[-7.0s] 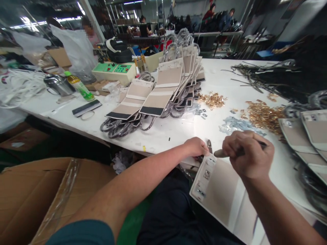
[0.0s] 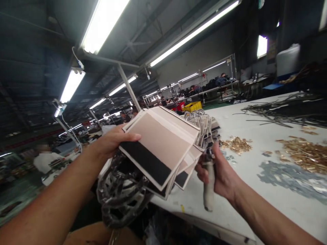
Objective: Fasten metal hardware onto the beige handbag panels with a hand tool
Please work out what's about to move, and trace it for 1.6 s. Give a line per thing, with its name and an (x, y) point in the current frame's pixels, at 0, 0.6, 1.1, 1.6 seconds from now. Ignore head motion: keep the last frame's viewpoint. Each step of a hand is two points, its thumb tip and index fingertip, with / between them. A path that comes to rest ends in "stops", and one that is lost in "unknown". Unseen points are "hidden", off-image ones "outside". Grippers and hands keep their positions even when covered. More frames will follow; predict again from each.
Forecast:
stack of beige handbag panels with handles: (157, 150) (181, 186) (172, 191) (173, 180)
metal hand tool: (209, 182) (214, 227) (214, 228) (205, 197)
left hand: (141, 137)/(145, 127) (157, 183)/(162, 175) (158, 178)/(157, 175) (167, 158)/(165, 160)
right hand: (211, 144)/(199, 160) (198, 191)/(195, 204) (195, 189)/(195, 203) (190, 168)/(193, 181)

